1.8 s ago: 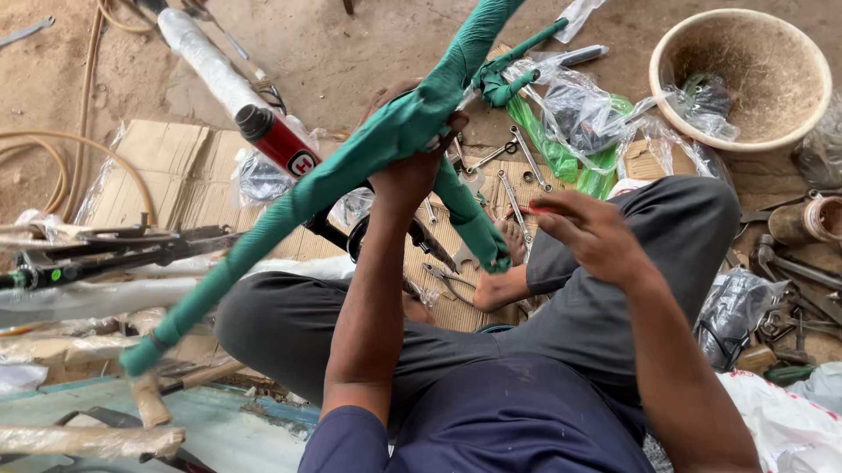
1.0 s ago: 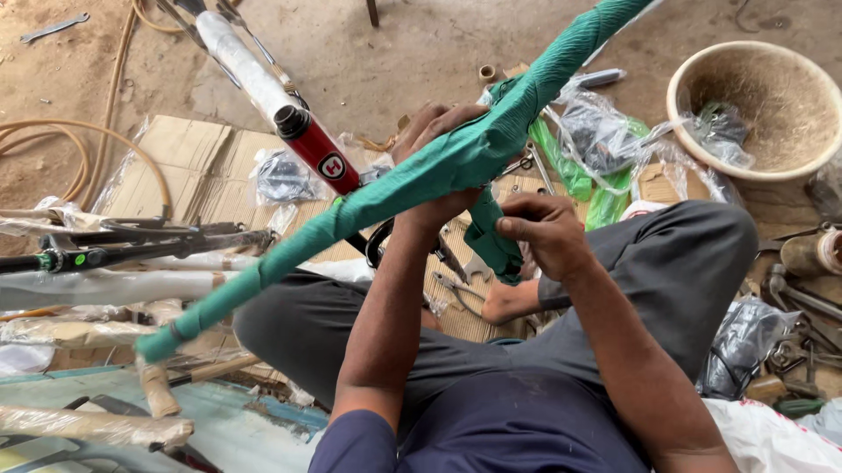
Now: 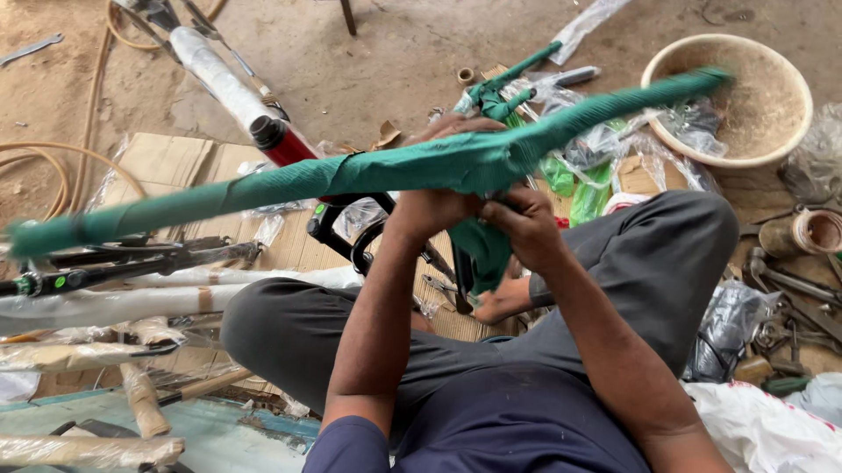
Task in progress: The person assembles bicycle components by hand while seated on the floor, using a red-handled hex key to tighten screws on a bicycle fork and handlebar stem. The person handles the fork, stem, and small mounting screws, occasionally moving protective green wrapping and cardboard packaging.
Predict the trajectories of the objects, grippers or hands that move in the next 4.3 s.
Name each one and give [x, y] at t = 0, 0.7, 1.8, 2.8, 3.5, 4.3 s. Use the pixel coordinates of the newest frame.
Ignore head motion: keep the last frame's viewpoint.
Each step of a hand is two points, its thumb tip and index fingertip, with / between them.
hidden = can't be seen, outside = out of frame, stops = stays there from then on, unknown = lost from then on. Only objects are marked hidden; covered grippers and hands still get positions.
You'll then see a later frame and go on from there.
green-wrapped handlebar with black stem: [467, 160] [429, 129] [455, 181] [572, 89] [544, 103] [359, 100]
strip of green wrapping: [483, 250] hidden [435, 238] stops
left hand: [499, 175]/[501, 137] [487, 139]/[453, 93] [487, 190]/[485, 139] [453, 157]/[448, 126] [502, 177]/[485, 121] [413, 105]/[419, 113]
right hand: [482, 206]/[477, 204] [475, 246]/[478, 233] [485, 214]/[437, 93] [551, 105]/[571, 77] [540, 113]/[575, 77] [744, 374]/[775, 401]

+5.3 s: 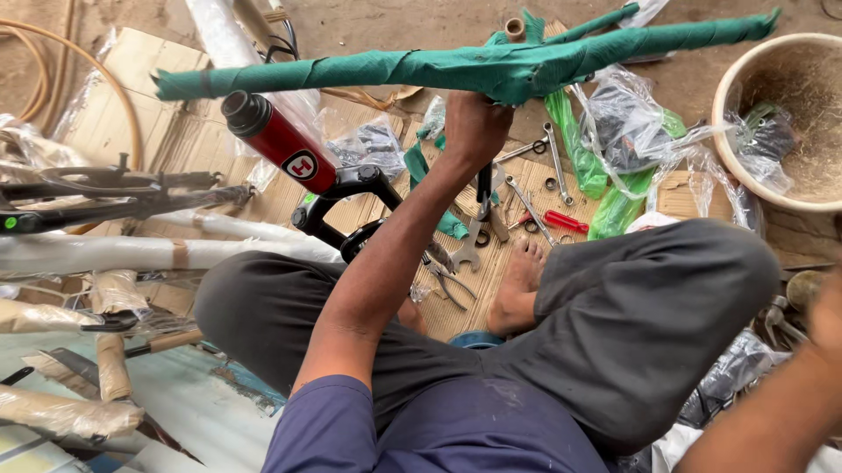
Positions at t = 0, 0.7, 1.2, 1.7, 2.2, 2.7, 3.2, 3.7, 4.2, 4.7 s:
green-wrapped handlebar with black stem: [507, 72] [522, 81] [521, 81] [515, 94] [508, 107] [507, 128] [514, 93] [556, 165] [726, 64] [531, 202]
wooden-handled screwdriver: hidden [505, 192] [507, 191] [637, 171] [819, 373] outside hidden hidden hidden hidden
left hand: [516, 89]/[516, 82] [518, 100]/[501, 51] [524, 98]/[505, 50] [506, 111]/[506, 76] [529, 116]/[526, 103] [533, 133]/[520, 118] [513, 99]/[489, 45] [538, 123]/[504, 8] [466, 168]/[467, 168] [418, 163]/[452, 157]
right hand: [813, 240]/outside [497, 216]/[525, 172] [497, 215]/[527, 172] [662, 176]/[670, 157] [818, 362]/[834, 370] outside outside [549, 140]/[558, 91] [657, 88]/[692, 67] [501, 219]/[527, 212]

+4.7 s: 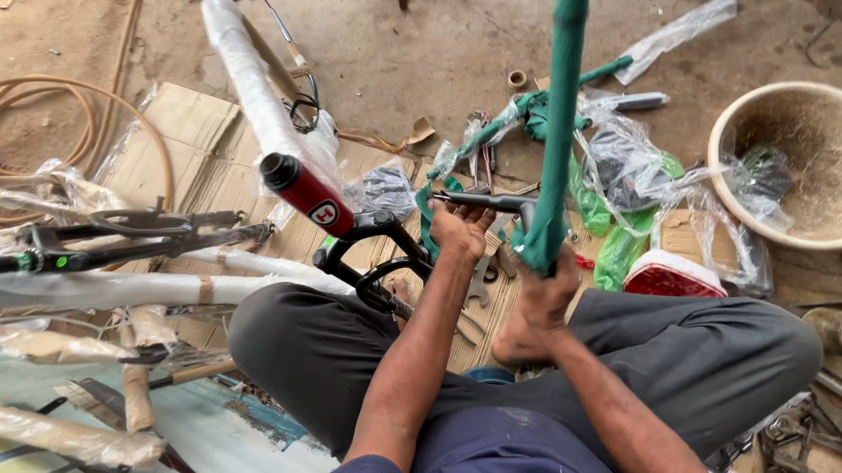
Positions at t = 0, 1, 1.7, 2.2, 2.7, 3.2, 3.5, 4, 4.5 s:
green-wrapped handlebar with black stem: [542, 236] [486, 280] [472, 296] [472, 300] [472, 300] [474, 294] [474, 302] [473, 297] [473, 295]
left hand: [431, 200]/[463, 193] [432, 174]/[447, 171] [452, 172]/[468, 180] stops
right hand: [514, 254]/[538, 246] [523, 280]/[527, 260] [530, 280]/[521, 265] [546, 275]/[541, 259] [537, 277]/[529, 262] [533, 277]/[532, 256] [543, 279]/[529, 263] [540, 276]/[533, 259] [532, 272]/[532, 255]

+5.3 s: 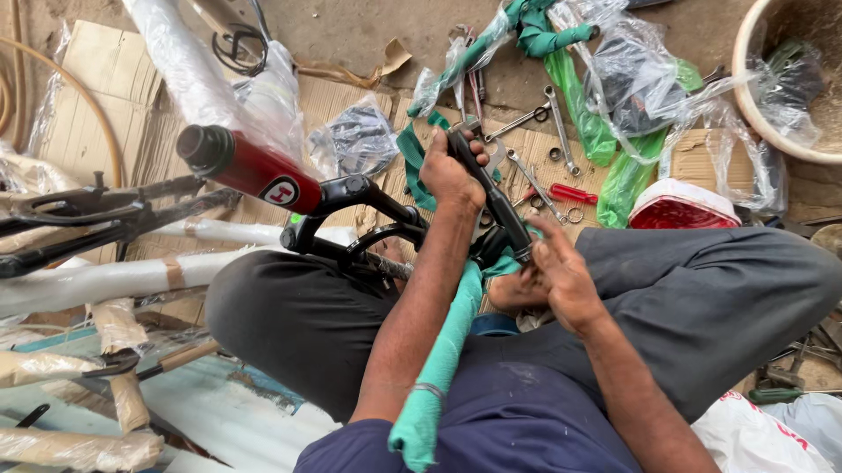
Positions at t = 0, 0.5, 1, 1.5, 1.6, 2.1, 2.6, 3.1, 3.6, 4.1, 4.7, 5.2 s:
green-wrapped handlebar with black stem: [471, 272] [469, 273] [472, 271] [473, 278] [471, 270] [478, 272] [478, 269] [475, 266] [471, 269] [507, 264] outside hidden
left hand: [432, 130]/[455, 133] [432, 132]/[455, 134] [436, 133]/[460, 134] [435, 134]/[455, 133] [434, 131]/[452, 131] [436, 131]/[456, 131] [438, 132]/[458, 127] [442, 125]/[465, 127] [443, 123]/[469, 131] [437, 128]/[458, 126] [489, 69]/[493, 50] [116, 125]/[133, 80]
right hand: [537, 247]/[531, 224] [535, 250]/[529, 225] [535, 246]/[537, 221] [531, 252]/[536, 219] [534, 254]/[532, 221] [536, 253]/[539, 230] [536, 250]/[544, 234] [527, 254]/[532, 237] [524, 268]/[530, 220] [491, 265]/[504, 237] [809, 53]/outside unknown

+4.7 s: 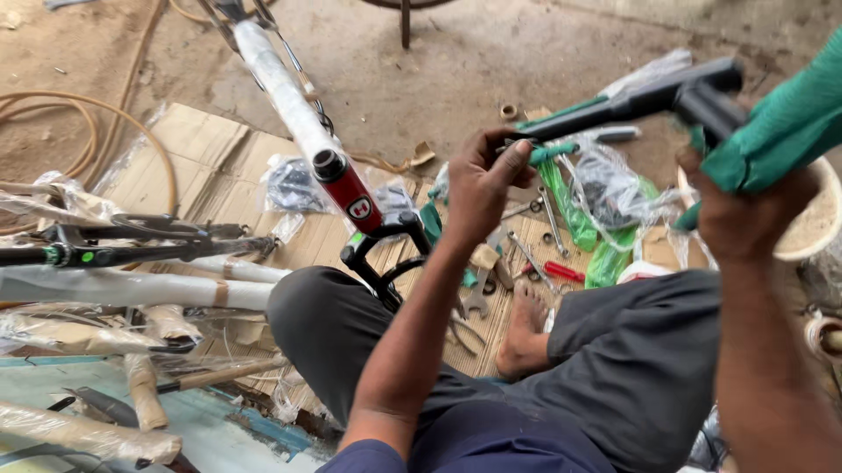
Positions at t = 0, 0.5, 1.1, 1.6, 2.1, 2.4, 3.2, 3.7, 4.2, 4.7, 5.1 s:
green-wrapped handlebar with black stem: [763, 145] outside [312, 24] [322, 41] [335, 177] [341, 163] [314, 177] [303, 127] [335, 158] [373, 147] [388, 148]
left hand: [520, 142]/[521, 136] [330, 133]/[336, 116] [309, 159]/[318, 146] [314, 162]/[331, 150] [345, 175]/[349, 165] [346, 160]/[342, 150] [337, 171]/[335, 172] [337, 138]/[332, 133] [348, 146]/[349, 151] [375, 152]/[371, 146] [390, 163]/[382, 146]
right hand: [678, 147]/[732, 126] [363, 15]/outside [307, 31]/outside [346, 44]/outside [312, 109]/[259, 77] [345, 113]/[278, 79] [672, 206]/[681, 211] [540, 282]/[539, 279] [536, 270]/[538, 264] [570, 176]/[567, 161] [540, 118]/[532, 88]

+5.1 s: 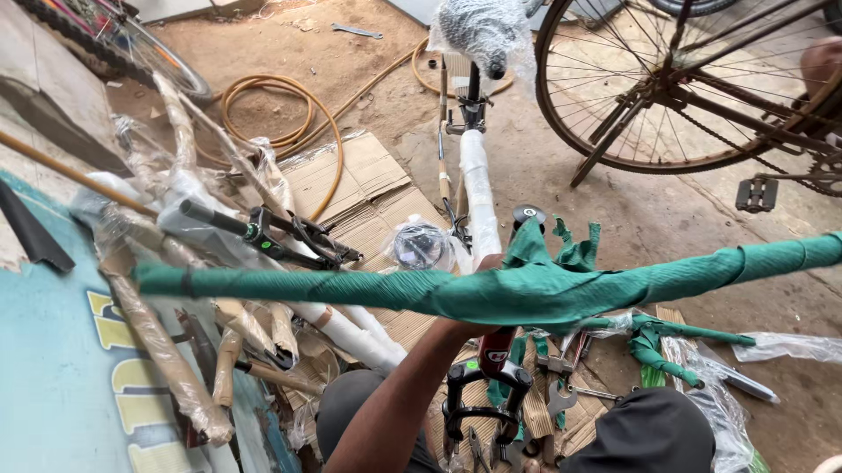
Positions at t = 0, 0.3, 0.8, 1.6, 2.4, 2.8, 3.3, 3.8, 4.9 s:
green-wrapped handlebar with black stem: [539, 293] [545, 291] [544, 270] [519, 295] [522, 316] [542, 312] [553, 307] [556, 307] [577, 313]
red-handled hex key: hidden hidden outside [737, 295] [488, 230] [567, 231] [563, 268] [575, 221] [580, 209]
left hand: [533, 306]/[535, 286] [536, 297]/[539, 275] [524, 276]/[527, 253] [533, 289]/[532, 278] [539, 296]/[534, 289] [554, 300]/[552, 288] [555, 300]/[553, 286] [556, 297]/[550, 286] [566, 303]/[563, 286]
right hand: [713, 375]/[717, 339] [697, 394]/[695, 351] outside/[547, 462] [723, 279]/[746, 236] [507, 223]/[498, 212] [553, 248]/[533, 241] [580, 270]/[577, 270] [583, 222]/[579, 196] [575, 241]/[571, 205]

